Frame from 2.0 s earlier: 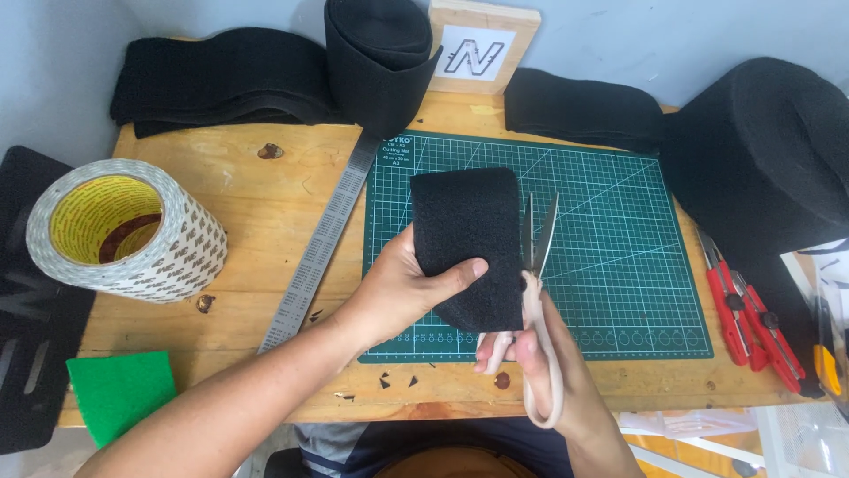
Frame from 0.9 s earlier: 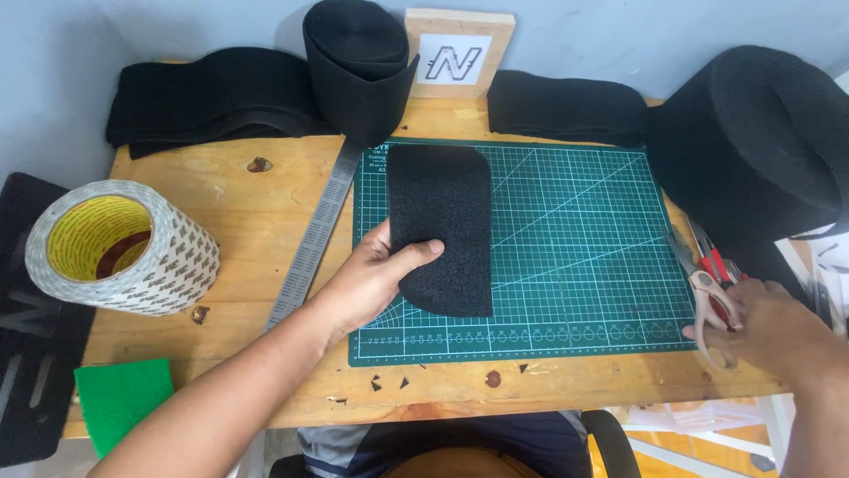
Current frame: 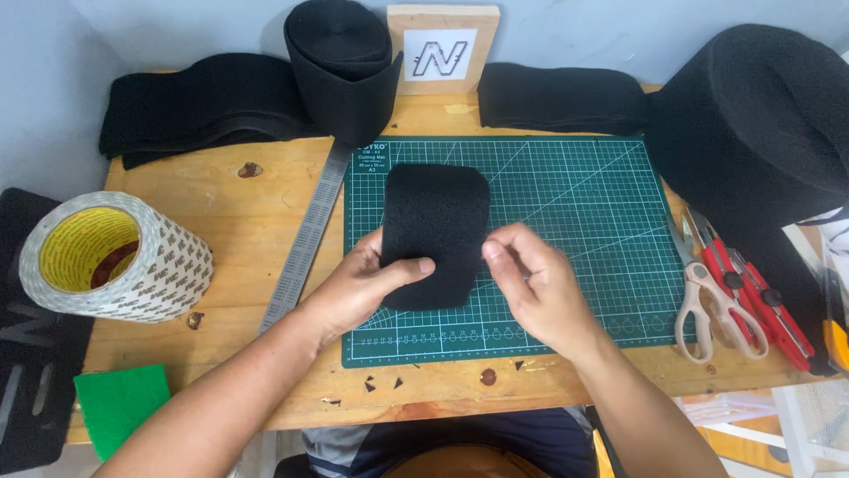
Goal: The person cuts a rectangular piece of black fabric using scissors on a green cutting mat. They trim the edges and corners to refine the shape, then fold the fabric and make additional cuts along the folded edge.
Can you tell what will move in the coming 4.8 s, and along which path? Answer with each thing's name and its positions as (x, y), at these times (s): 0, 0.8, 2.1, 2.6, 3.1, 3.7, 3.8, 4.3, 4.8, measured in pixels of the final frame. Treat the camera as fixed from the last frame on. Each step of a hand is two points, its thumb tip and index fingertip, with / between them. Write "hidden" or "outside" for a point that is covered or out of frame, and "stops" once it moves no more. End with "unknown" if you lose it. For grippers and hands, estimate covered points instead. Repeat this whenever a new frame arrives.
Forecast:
rectangular black fabric piece: (435, 232) (417, 212) (480, 210) (483, 213) (487, 220) (477, 218) (474, 217) (470, 219) (421, 223)
green felt piece: (122, 406) (122, 406) (122, 406) (122, 406) (129, 410) (138, 415) (140, 402) (161, 367) (161, 367)
left hand: (430, 271)/(439, 242) (397, 211)/(413, 195) (391, 199)/(390, 183) (404, 196)/(389, 179) (454, 178)/(446, 166) (209, 431)/(158, 393) (230, 426)/(181, 372) (254, 366)/(257, 339) (505, 205)/(494, 159)
right hand: (491, 252)/(479, 263) (508, 430)/(509, 427) (557, 196)/(552, 180) (552, 198)/(549, 183) (553, 197)/(548, 182) (555, 195)/(549, 182) (551, 197)/(547, 182) (553, 195)/(545, 182) (527, 202)/(537, 165)

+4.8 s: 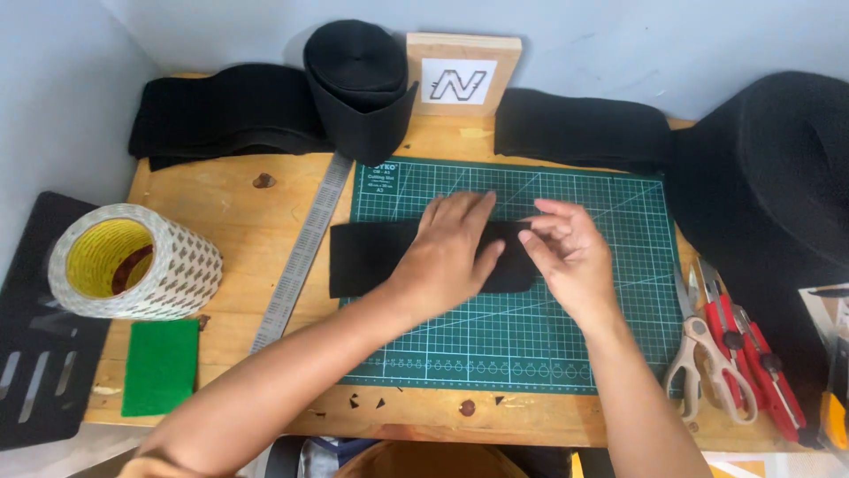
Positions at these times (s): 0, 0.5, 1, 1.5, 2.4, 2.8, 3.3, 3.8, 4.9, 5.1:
rectangular black fabric piece: (414, 252) (417, 245) (419, 244) (418, 245) (422, 247) (426, 244) (427, 245) (435, 244) stops
scissors with beige handles: (696, 332) (696, 332) (696, 332) (688, 343) (606, 304) (585, 303) (561, 295) stops
left hand: (497, 244)/(492, 197) (508, 227)/(508, 228) (517, 237)/(514, 230) (519, 250)/(517, 239) (524, 255)/(523, 246) (536, 264)/(532, 264) (538, 266)/(537, 265) (538, 266)/(546, 267) stops
right hand: (524, 238)/(538, 203) (625, 278)/(640, 254) (672, 370)/(715, 356) (661, 372)/(699, 370) (634, 359)/(617, 299) (590, 362)/(579, 323) (566, 357)/(551, 309) (542, 356)/(560, 289) stops

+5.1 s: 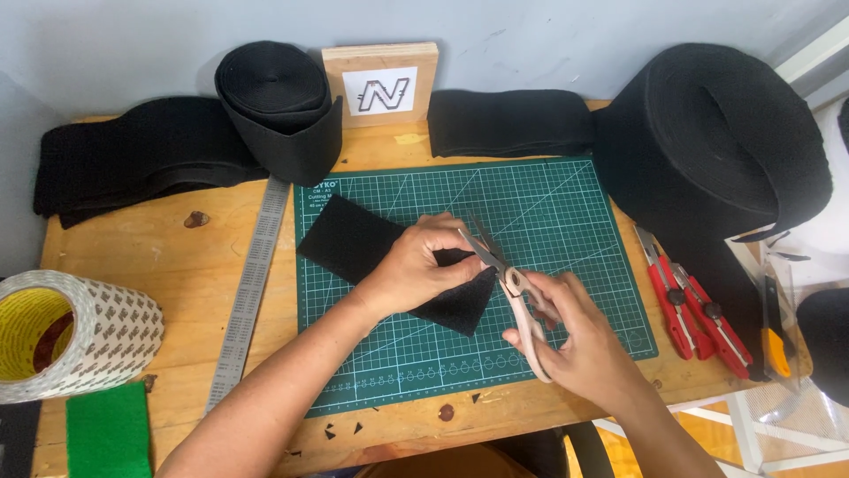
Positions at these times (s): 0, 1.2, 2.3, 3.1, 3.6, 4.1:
rectangular black fabric piece: (387, 255) (388, 255) (440, 303) (449, 348) (461, 350) (471, 351)
scissors with beige handles: (513, 283) (511, 286) (552, 240) (523, 226) (534, 228) (536, 236)
left hand: (488, 261)/(493, 262) (490, 266)/(498, 264) (479, 234)/(476, 226) (493, 265)/(492, 254) (494, 261)/(499, 252) (501, 260)/(503, 249)
right hand: (508, 341)/(516, 277) (508, 340)/(511, 283) (517, 287)/(534, 256) (490, 274)/(516, 235) (493, 274)/(522, 236) (494, 277)/(527, 243)

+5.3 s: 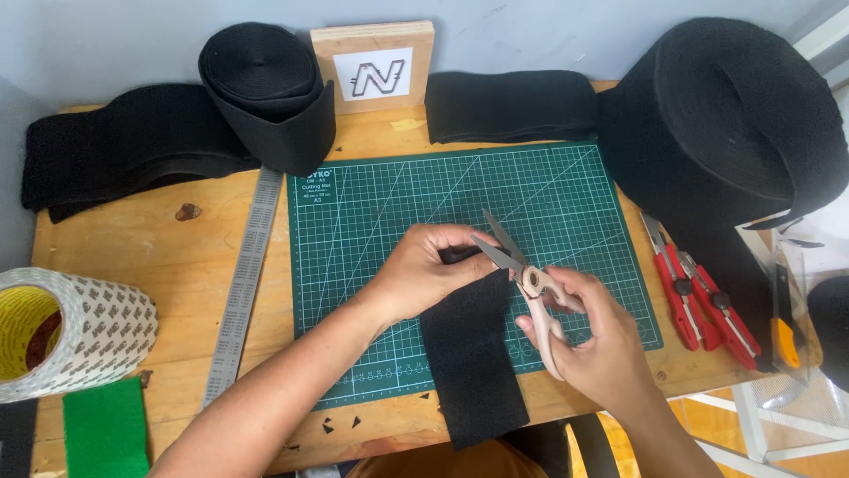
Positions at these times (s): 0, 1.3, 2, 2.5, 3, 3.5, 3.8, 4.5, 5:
rectangular black fabric piece: (470, 345) (468, 345) (466, 346) (463, 347) (461, 348) (460, 348) (459, 349) (461, 350) (492, 313)
scissors with beige handles: (532, 283) (528, 280) (528, 282) (526, 280) (528, 283) (531, 287) (533, 290) (547, 276) (556, 258)
left hand: (499, 262)/(509, 254) (497, 260)/(505, 248) (499, 265)/(512, 248) (499, 266)/(510, 253) (502, 267)/(513, 256) (504, 268)/(514, 265) (505, 268)/(515, 270) (505, 270)/(512, 267) (479, 231)/(493, 216)
right hand: (524, 325)/(546, 274) (522, 325)/(544, 278) (519, 332)/(537, 280) (520, 333)/(531, 279) (521, 338)/(527, 280) (534, 341)/(528, 287) (539, 342)/(526, 294) (550, 327)/(532, 282) (530, 309)/(542, 261)

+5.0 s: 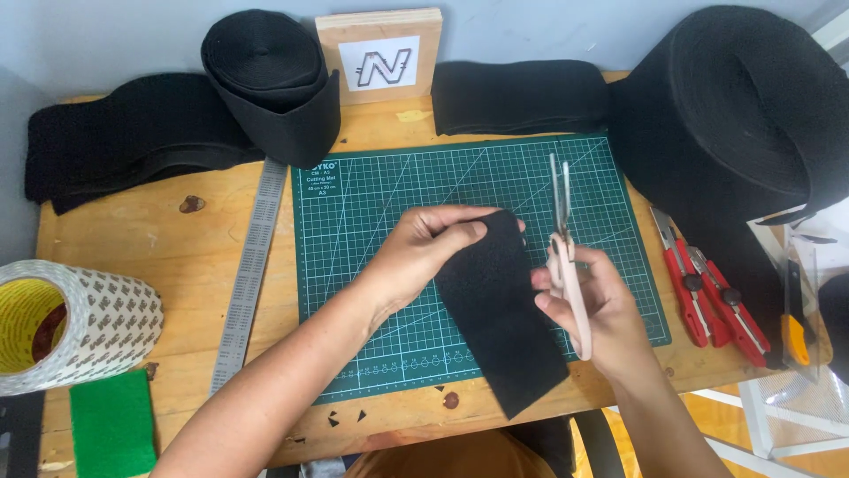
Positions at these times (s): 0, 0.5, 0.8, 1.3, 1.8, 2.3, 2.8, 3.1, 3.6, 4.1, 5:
rectangular black fabric piece: (499, 308) (504, 212) (513, 206) (470, 288) (405, 273) (411, 273) (417, 267) stops
scissors with beige handles: (564, 252) (591, 244) (659, 202) (559, 207) (550, 216) (549, 243) (542, 284) (541, 282) (535, 283) stops
left hand: (487, 225)/(501, 210) (433, 161)/(441, 131) (418, 159)/(424, 132) (502, 253)/(513, 223) (500, 251)/(506, 244) (500, 250)/(508, 240) (499, 259)/(512, 243) (500, 263)/(514, 250) (499, 262)/(514, 253) (500, 260)/(515, 251) (507, 266)/(520, 257)
right hand: (537, 304)/(549, 256) (566, 305)/(582, 259) (601, 244)/(640, 217) (524, 260)/(548, 214) (512, 264)/(540, 224) (530, 295)/(540, 246) (531, 338)/(551, 274) (528, 330)/(551, 273) (527, 328)/(551, 277) (523, 325)/(543, 280) (521, 332)/(538, 284)

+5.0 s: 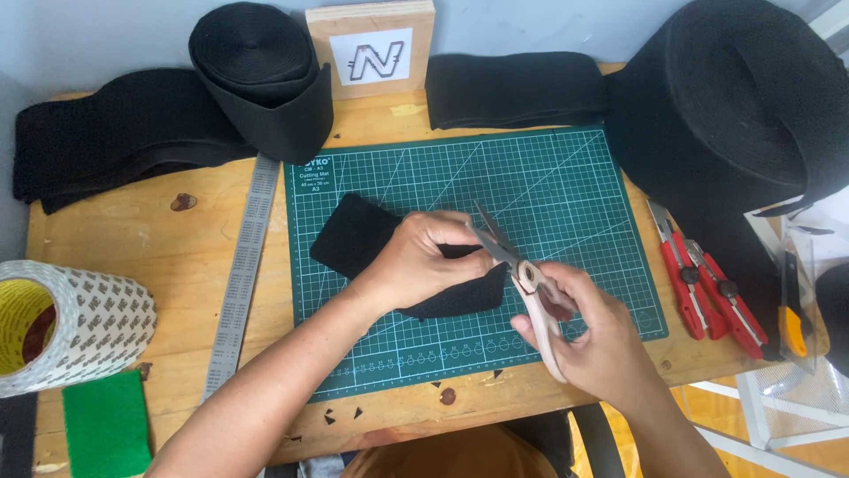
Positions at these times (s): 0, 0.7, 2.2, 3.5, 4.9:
rectangular black fabric piece: (410, 262) (413, 265) (411, 265) (456, 323) (466, 315)
scissors with beige handles: (527, 278) (525, 276) (569, 252) (578, 206) (530, 262)
left hand: (500, 261)/(513, 252) (499, 263)/(512, 252) (501, 263)/(510, 254) (497, 246)/(503, 233) (495, 232)/(499, 213)
right hand: (515, 328)/(532, 279) (516, 330)/(530, 277) (547, 303)/(549, 263) (524, 252)/(565, 207) (513, 306)/(543, 250)

